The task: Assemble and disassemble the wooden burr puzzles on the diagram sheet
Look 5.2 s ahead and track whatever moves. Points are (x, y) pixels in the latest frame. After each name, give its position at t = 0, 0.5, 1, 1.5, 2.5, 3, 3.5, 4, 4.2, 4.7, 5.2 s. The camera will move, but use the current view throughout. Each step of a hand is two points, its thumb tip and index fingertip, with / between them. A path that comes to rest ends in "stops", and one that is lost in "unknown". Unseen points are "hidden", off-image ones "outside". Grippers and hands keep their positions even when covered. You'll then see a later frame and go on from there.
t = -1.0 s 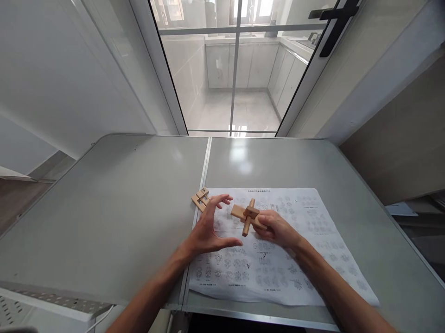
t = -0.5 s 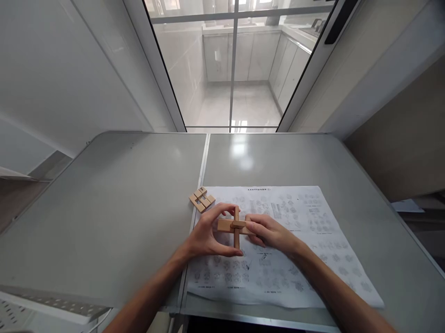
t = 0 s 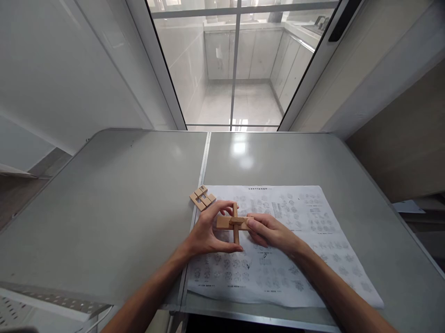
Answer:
dark wooden notched plank: (232, 223) (232, 224) (231, 223) (230, 220) (234, 222) (234, 222) (234, 225) (236, 232) (237, 231) (256, 202) (251, 208)
dark wooden notched plank: (236, 225) (236, 225) (235, 224) (237, 223) (236, 224) (235, 225) (234, 223) (236, 227) (237, 226) (227, 215) (230, 215)
dark wooden plank with oval slot: (237, 221) (238, 222) (238, 220) (241, 220) (235, 221) (235, 221) (235, 225) (238, 230) (239, 230) (227, 218) (230, 217)
left hand: (244, 254)/(236, 207) (245, 252)/(236, 207) (246, 254)/(235, 206) (245, 249)/(237, 204) (245, 242)/(237, 208) (245, 243)/(235, 209) (243, 242)/(235, 207) (247, 244)/(238, 206) (243, 240)/(241, 207) (237, 229)/(223, 196) (240, 232)/(232, 204)
right hand: (247, 221)/(256, 237) (247, 218)/(258, 236) (245, 216)/(256, 236) (246, 215)/(240, 221) (245, 221)/(243, 221) (245, 220)/(243, 221) (247, 226)/(244, 226) (248, 242)/(239, 202) (237, 247)/(238, 202) (253, 211)/(262, 187) (245, 217)/(244, 202)

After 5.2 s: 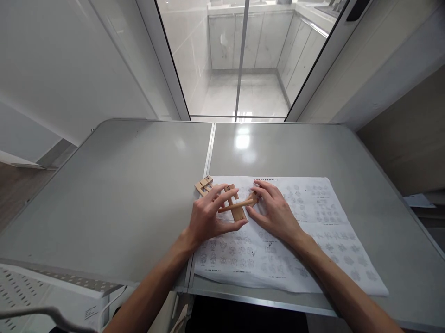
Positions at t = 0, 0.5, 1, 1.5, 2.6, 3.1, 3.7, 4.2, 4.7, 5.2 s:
dark wooden notched plank: (235, 203) (235, 204) (235, 202) (234, 201) (238, 211) (243, 219) (244, 217) (244, 221) (246, 223) (246, 219)
dark wooden plank with oval slot: (235, 205) (236, 206) (237, 212) (237, 210) (250, 216) (254, 227) (253, 224) (255, 227) (258, 231) (259, 226)
left hand: (245, 220)/(237, 193) (245, 220)/(231, 190) (243, 218)/(229, 188) (241, 214)/(232, 189) (238, 215)/(242, 210) (236, 215)/(242, 217) (236, 216)/(242, 218) (237, 216)/(241, 219) stops
right hand: (249, 206)/(249, 192) (253, 205)/(248, 201) (252, 210)/(247, 213) (253, 211)/(247, 215) (251, 215)/(245, 215) (259, 224)/(252, 223) (263, 214)/(252, 219) (260, 219)/(252, 222) (266, 221)/(254, 227) (265, 220)/(256, 223)

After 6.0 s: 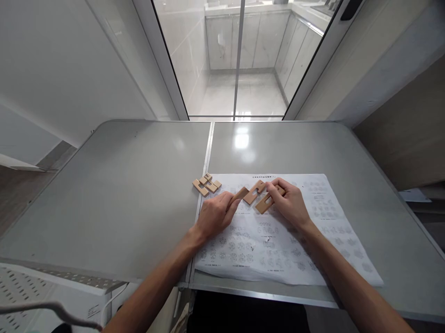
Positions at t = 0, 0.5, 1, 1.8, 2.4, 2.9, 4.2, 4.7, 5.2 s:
dark wooden notched plank: (254, 191) (254, 191) (259, 190) (262, 194) (232, 201) (206, 206) stops
dark wooden notched plank: (240, 195) (246, 187) (254, 181) (258, 186) (232, 192) (209, 197) stops
dark wooden plank with oval slot: (269, 200) (266, 199) (266, 200) (270, 204) (237, 220) (205, 214) stops
left hand: (236, 200)/(233, 207) (244, 190)/(239, 193) (254, 182)/(248, 185) (265, 207)/(268, 195) (228, 220)/(243, 211) (239, 227)/(253, 210) (265, 224)/(258, 231) stops
right hand: (268, 184)/(271, 195) (268, 183)/(270, 190) (271, 181)/(269, 178) (274, 180)/(269, 184) (270, 184)/(267, 187) (268, 185)/(266, 186) stops

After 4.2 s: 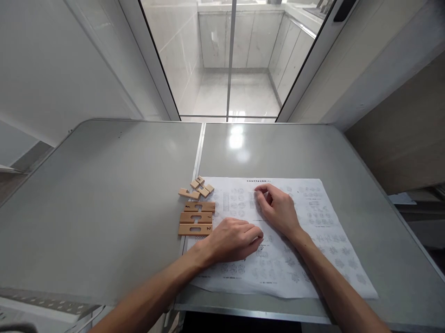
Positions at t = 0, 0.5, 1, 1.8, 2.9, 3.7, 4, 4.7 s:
left hand: (258, 236)/(251, 243) (259, 237)/(251, 244) (258, 237)/(252, 243) (258, 237)/(251, 243) (256, 236)/(252, 242) (255, 236)/(251, 243) (254, 236)/(250, 243) (244, 220)/(246, 226)

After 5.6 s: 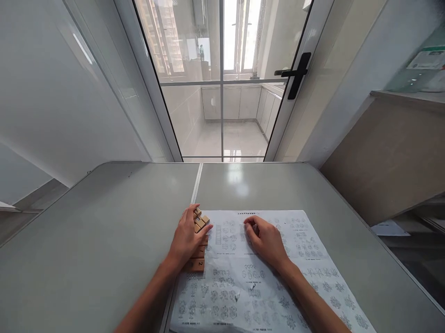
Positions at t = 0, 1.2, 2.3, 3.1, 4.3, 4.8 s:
pale wooden notched block: (195, 226) (241, 253) (235, 250) (238, 244) stops
pale wooden notched block: (200, 221) (246, 249) (238, 245) stops
pale wooden notched block: (203, 217) (252, 246) (250, 246) (254, 232) (246, 232) (238, 236)
left hand: (209, 223)/(201, 207) (253, 264)/(255, 233) (245, 265)/(241, 237) (248, 267)/(241, 231) (247, 256)/(236, 225) (247, 257)/(237, 227)
right hand: (249, 225)/(246, 229) (250, 220)/(248, 224) (251, 233)/(249, 233) (250, 247)/(253, 227) (249, 233)/(243, 232) (246, 237)/(246, 240)

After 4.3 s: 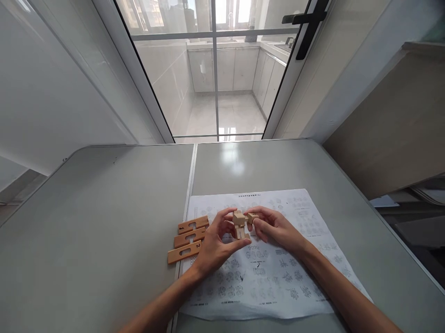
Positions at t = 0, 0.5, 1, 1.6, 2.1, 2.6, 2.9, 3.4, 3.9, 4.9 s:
pale wooden notched block: (239, 225) (240, 228) (242, 230) (244, 233) (244, 233) (240, 236) (241, 238) (242, 229) (231, 220) (231, 220)
pale wooden notched block: (245, 237) (245, 237) (245, 237) (245, 237) (245, 237) (245, 237) (245, 237) (245, 237) (245, 237) (254, 226)
pale wooden notched block: (249, 218) (241, 223) (242, 227) (244, 229) (245, 228) (241, 227) (243, 231) (240, 230) (228, 215) (230, 216)
left hand: (251, 243)/(237, 211) (252, 244)/(239, 213) (254, 248)/(241, 216) (254, 253)/(243, 222) (239, 228)/(243, 219) (235, 225)/(241, 224) (235, 226)/(240, 227) (248, 240)/(243, 222) (244, 230)/(230, 209) (244, 233)/(231, 209)
right hand: (253, 220)/(244, 217) (250, 225)/(248, 226) (248, 228)/(257, 232) (249, 229)/(260, 233) (249, 227)/(260, 237) (247, 226)/(258, 242) (246, 228)/(257, 249) (248, 221)/(261, 248) (248, 223)/(251, 224) (255, 224)/(243, 219)

